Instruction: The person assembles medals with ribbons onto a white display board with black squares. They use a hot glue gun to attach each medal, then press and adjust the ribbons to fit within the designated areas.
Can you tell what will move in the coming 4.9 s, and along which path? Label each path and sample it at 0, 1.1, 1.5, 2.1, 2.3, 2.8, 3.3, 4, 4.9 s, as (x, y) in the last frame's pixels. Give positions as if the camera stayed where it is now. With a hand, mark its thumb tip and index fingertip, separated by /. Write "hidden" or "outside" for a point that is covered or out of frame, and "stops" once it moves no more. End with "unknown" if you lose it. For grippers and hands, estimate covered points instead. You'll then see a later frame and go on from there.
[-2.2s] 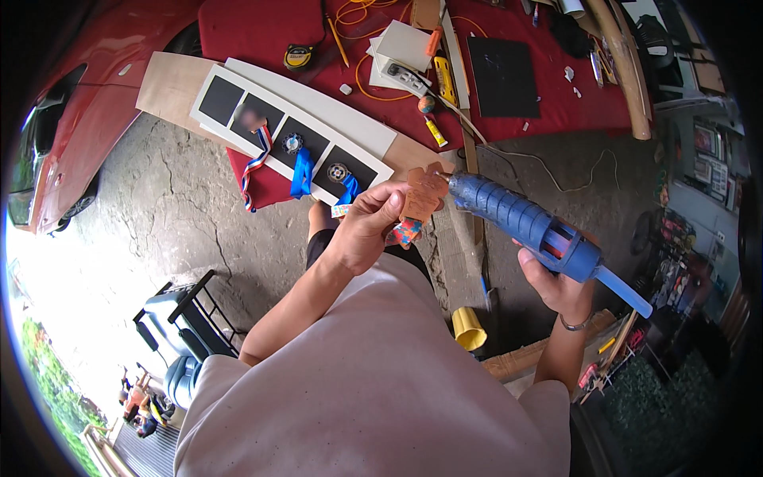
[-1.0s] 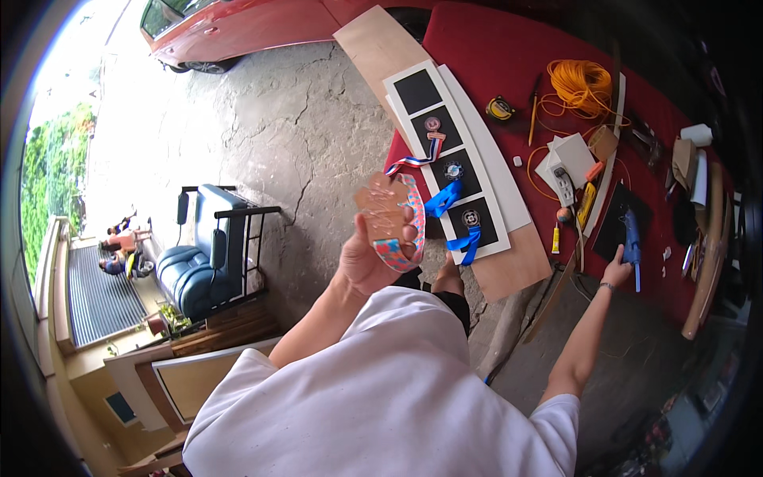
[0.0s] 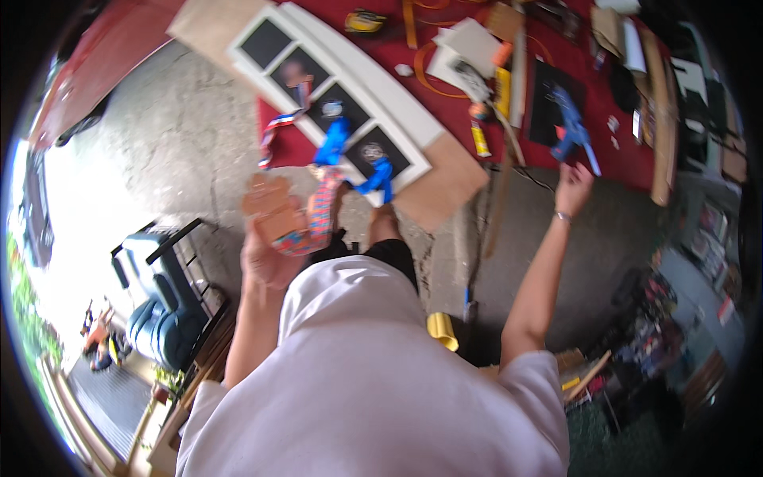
copper flower-shaped medal with multicolored ribbon: (275, 210) (158, 206) (190, 123) (253, 64) (263, 63) (264, 53) (269, 51) (270, 51) (267, 43)
left hand: (240, 226)/(280, 188) (152, 207)/(161, 189) (182, 122)/(192, 121) (230, 68)/(236, 37) (247, 58)/(261, 38) (250, 49)/(259, 39) (255, 47)/(262, 38) (255, 48)/(265, 39) (254, 42)/(265, 33)
right hand: (560, 163)/(575, 163) (166, 219)/(154, 215) (189, 134)/(189, 125) (261, 68)/(262, 74) (271, 67)/(272, 73) (274, 58)/(275, 67) (279, 53)/(284, 63) (280, 54)/(285, 63) (263, 64)/(272, 67)

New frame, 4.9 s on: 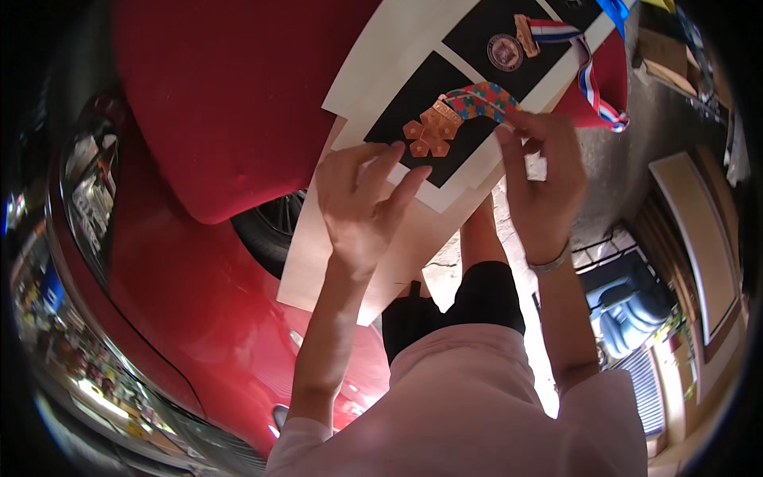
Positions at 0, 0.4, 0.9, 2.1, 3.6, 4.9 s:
left hand: (418, 165)/(402, 143) (396, 143)/(431, 96) (395, 136)/(437, 104) (402, 139)/(436, 100) (398, 138)/(435, 93) (401, 140)/(436, 89)
right hand: (488, 127)/(506, 101) (437, 161)/(472, 118) (439, 159)/(471, 117) (440, 158)/(468, 121) (441, 164)/(471, 122) (436, 158)/(469, 123)

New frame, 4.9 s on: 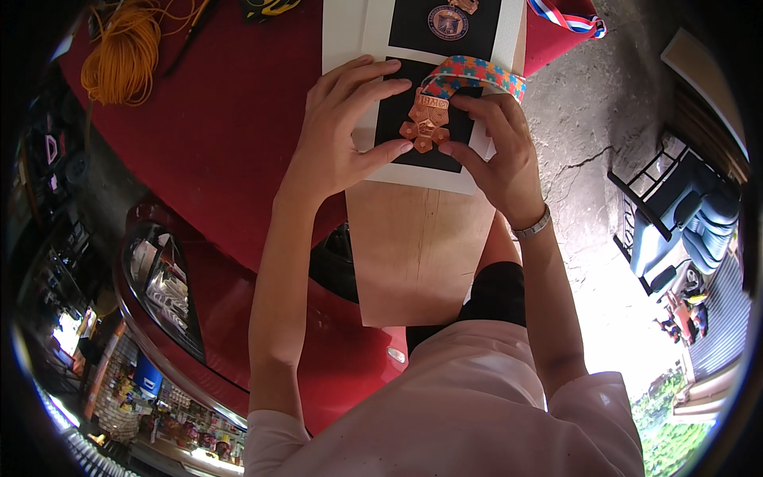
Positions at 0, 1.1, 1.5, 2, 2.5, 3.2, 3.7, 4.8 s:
left hand: (407, 145)/(411, 88) (352, 265)/(343, 261) (371, 155)/(315, 136) (277, 205)/(243, 208) (254, 269)/(261, 282) (284, 238)/(303, 207) stops
right hand: (446, 147)/(457, 103) (386, 33)/(385, 7) (396, 59)/(409, 44) (326, 116)/(320, 58) (346, 112)/(333, 56) (356, 113)/(344, 55) stops

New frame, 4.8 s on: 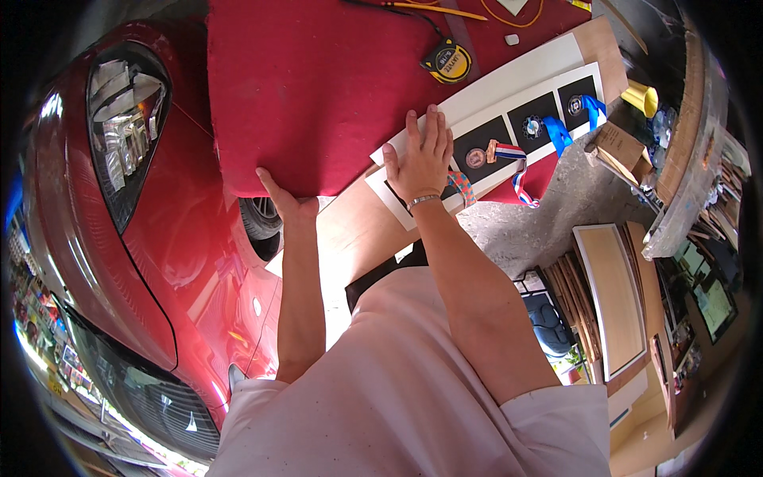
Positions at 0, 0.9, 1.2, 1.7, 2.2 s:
left hand: (255, 169)/(275, 154) (379, 186)/(392, 162) (393, 186)/(416, 170) (396, 180)/(411, 176) (394, 178)/(412, 175)
right hand: (385, 143)/(412, 111) (432, 211)/(450, 202) (408, 203)/(427, 197) (410, 198)/(422, 195) (410, 197)/(424, 194)

